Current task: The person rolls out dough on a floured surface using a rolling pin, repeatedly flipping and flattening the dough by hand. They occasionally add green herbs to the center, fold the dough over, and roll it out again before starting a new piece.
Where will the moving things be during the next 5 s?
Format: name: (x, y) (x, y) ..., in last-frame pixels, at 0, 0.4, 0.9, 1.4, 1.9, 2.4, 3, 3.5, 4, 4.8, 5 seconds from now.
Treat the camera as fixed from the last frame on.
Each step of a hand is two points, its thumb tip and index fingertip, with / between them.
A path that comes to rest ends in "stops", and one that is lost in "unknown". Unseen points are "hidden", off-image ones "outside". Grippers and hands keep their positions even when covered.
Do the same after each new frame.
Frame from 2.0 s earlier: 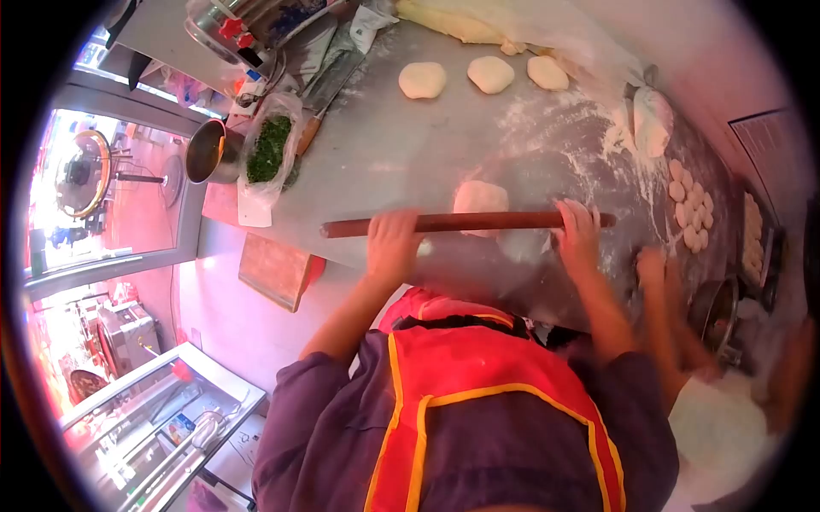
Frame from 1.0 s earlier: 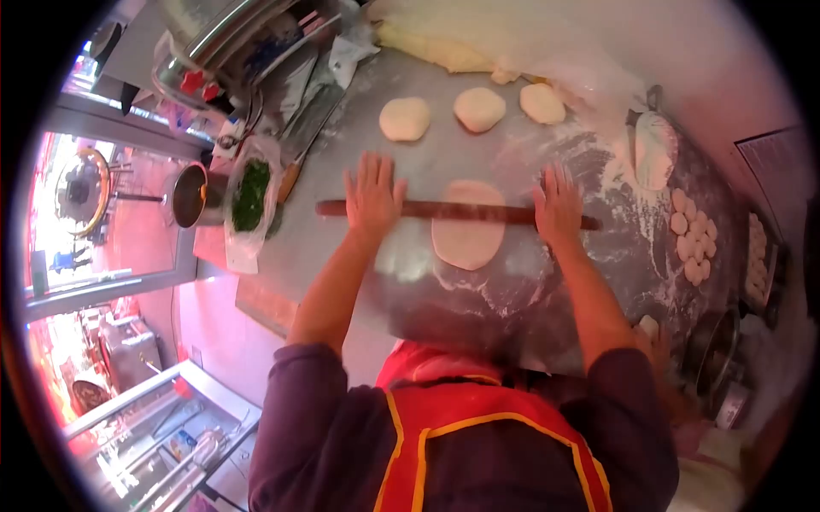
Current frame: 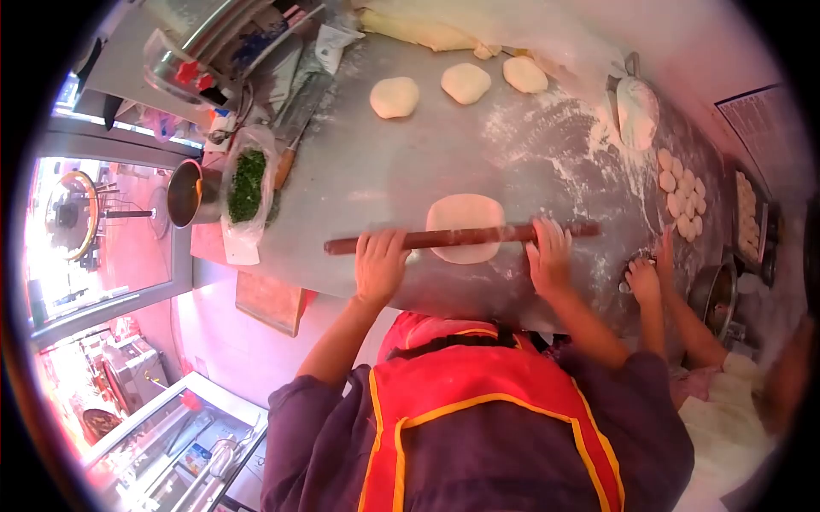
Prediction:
long wooden rolling pin: (463, 237) (476, 168) (469, 224) (482, 191) (465, 255) (468, 248) (486, 188) (475, 261) (476, 239) (460, 270) (466, 253)
piece of dough: (465, 225) (465, 225) (465, 225) (465, 225) (454, 209) (477, 217) (477, 217) (477, 217) (477, 217) (452, 210) (473, 213)
left hand: (406, 253)/(403, 230) (425, 124)/(412, 93) (400, 199)/(392, 172) (406, 150)/(393, 120) (395, 274)/(397, 260) (401, 265)/(400, 244) (418, 157)/(407, 127) (403, 250)/(389, 218) (405, 223)/(400, 190) (401, 273)/(401, 267) (406, 259)/(401, 241)
right hand: (530, 245)/(538, 226) (539, 136)/(555, 115) (531, 219)/(546, 193) (532, 165)/(547, 140) (456, 175)/(464, 164) (532, 248)/(539, 233) (538, 174)/(550, 153) (542, 265)/(561, 239) (544, 242)/(560, 218) (476, 186)/(485, 184) (536, 262)/(544, 240)

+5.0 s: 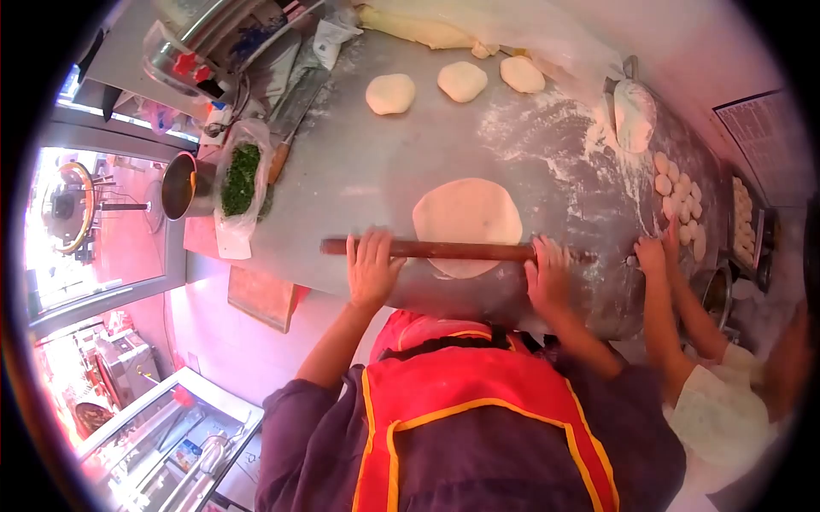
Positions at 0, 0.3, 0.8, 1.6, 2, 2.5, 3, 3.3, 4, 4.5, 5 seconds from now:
long wooden rolling pin: (459, 251) (470, 179) (465, 217) (409, 220) (451, 257) (461, 278) (510, 232) (499, 241) (481, 253) (528, 232) (315, 179)
piece of dough: (466, 225) (466, 225) (466, 225) (466, 225) (466, 225) (466, 225) (466, 225) (466, 225) (466, 225) (466, 225) (479, 199)
left hand: (398, 255)/(393, 237) (418, 138)/(404, 104) (395, 190)/(387, 159) (353, 314)/(337, 308) (391, 342)/(376, 339) (366, 299)/(364, 284) (534, 198)/(534, 161) (490, 201)/(491, 166) (461, 233)/(472, 199) (529, 232)/(539, 203) (311, 264)/(299, 269)
right hand: (529, 261)/(538, 239) (541, 159)/(555, 137) (539, 212)/(555, 190) (412, 166)/(408, 133) (501, 238)/(497, 210) (532, 270)/(533, 247) (533, 348)/(545, 331) (525, 350)/(534, 337) (495, 362)/(505, 357) (550, 335)/(559, 327) (523, 206)/(542, 199)

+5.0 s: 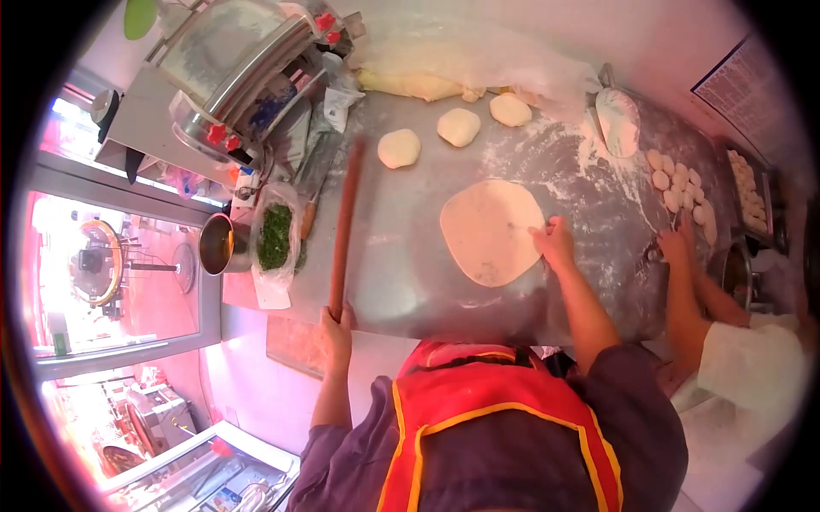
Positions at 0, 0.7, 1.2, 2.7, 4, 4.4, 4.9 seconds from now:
long wooden rolling pin: (343, 230) (334, 226) (334, 226) (334, 226) (371, 222) (456, 294) (439, 234)
piece of dough: (492, 232) (389, 254) (435, 64) (431, 76) stops
piece of dough: (510, 110) (510, 110) (510, 113) (489, 236) (464, 265) (471, 261) (471, 261)
left hand: (348, 307)/(337, 312) (386, 224)/(390, 216) (456, 81)/(444, 66) (401, 268)/(394, 252) (358, 306)/(349, 298) (412, 316)/(416, 299) (390, 230)/(372, 208)
right hand: (531, 230)/(549, 220) (453, 261)/(453, 241) (518, 136)/(521, 114) (487, 232)/(493, 221) (460, 268)/(463, 234) (534, 266)/(534, 240) (504, 189)/(508, 165)

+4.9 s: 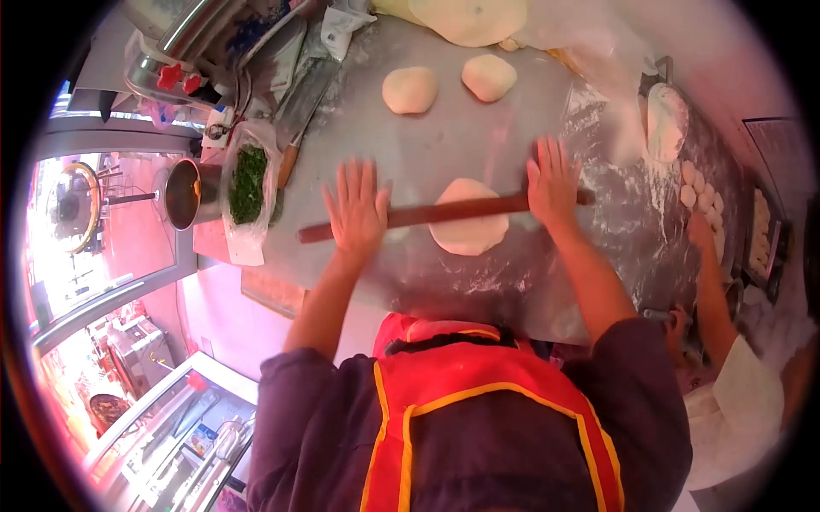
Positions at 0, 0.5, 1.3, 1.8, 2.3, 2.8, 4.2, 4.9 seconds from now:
long wooden rolling pin: (446, 212) (447, 271) (424, 300) (437, 259) (447, 214) (443, 208) (445, 179) (428, 280)
piece of dough: (468, 220) (468, 220) (422, 233) (451, 215) stops
left hand: (385, 192)/(366, 163) (402, 296)/(382, 262) (389, 304)/(390, 295) (394, 256)/(378, 227) (397, 201)/(374, 166) (390, 193)/(368, 163) (392, 133)/(374, 101) (374, 274)/(356, 246)
right hand: (530, 166)/(542, 140) (529, 279)/(545, 251) (392, 205)/(396, 187) (528, 258)/(538, 235) (525, 203)/(540, 174) (521, 193)/(536, 165) (522, 142)/(538, 117) (508, 281)/(516, 255)

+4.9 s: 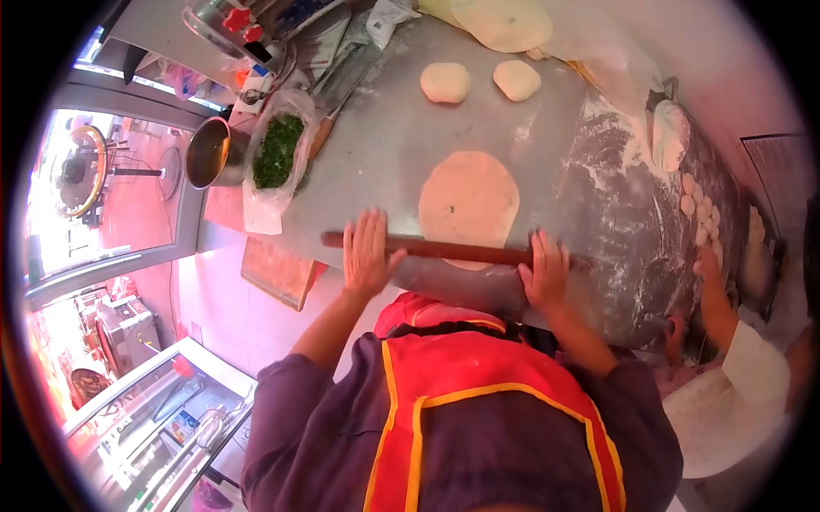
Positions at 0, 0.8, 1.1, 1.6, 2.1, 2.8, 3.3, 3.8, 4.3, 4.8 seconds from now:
long wooden rolling pin: (456, 252) (423, 229) (446, 242) (479, 270) (371, 217) (472, 271) (480, 272) (437, 236) (404, 191) (355, 164)
piece of dough: (469, 207) (469, 207) (469, 207) (469, 207) (469, 207) (469, 207) (469, 207) (469, 207) (492, 198) (478, 214)
left hand: (398, 249)/(384, 219) (367, 316)/(355, 311) (387, 326)/(375, 324) (413, 338)/(403, 330) (343, 309)/(334, 310) (402, 319)/(393, 314) (413, 329)/(403, 323) (369, 295)/(354, 291) (343, 283)/(326, 285) (434, 213)/(422, 177)
right hand: (525, 265)/(536, 238) (440, 187)/(431, 155) (438, 198)/(428, 170) (516, 258)/(517, 229) (407, 146)/(410, 116) (568, 239)/(573, 228) (513, 249)/(512, 220) (465, 191)/(458, 163) (511, 150)/(523, 132) (508, 218)/(512, 213)

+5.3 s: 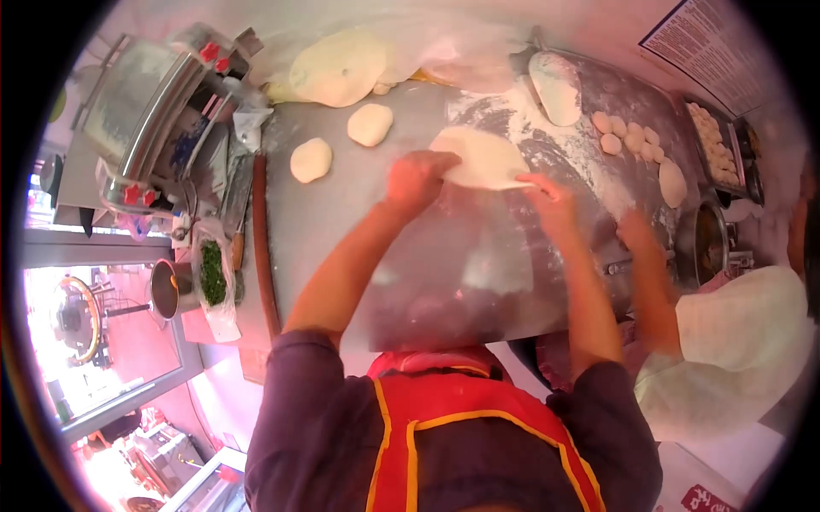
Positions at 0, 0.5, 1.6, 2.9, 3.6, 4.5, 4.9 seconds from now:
long wooden rolling pin: (263, 250) (263, 250) (402, 324) (413, 316) (384, 234) (347, 310) (287, 301)
piece of dough: (480, 159) (463, 273) (385, 264) (385, 264) (385, 264) (385, 264) (394, 256)
left hand: (447, 175)/(454, 163) (417, 306)/(431, 293) (380, 399)/(372, 394) (372, 390)/(366, 385) (319, 190)/(299, 168) (344, 398)/(339, 400) (307, 388)/(305, 396)
right hand: (527, 192)/(520, 180) (483, 308)/(482, 279) (416, 285)/(396, 264) (457, 283)/(440, 264) (474, 194)/(478, 167) (353, 272)/(334, 252) (403, 211)/(408, 190)

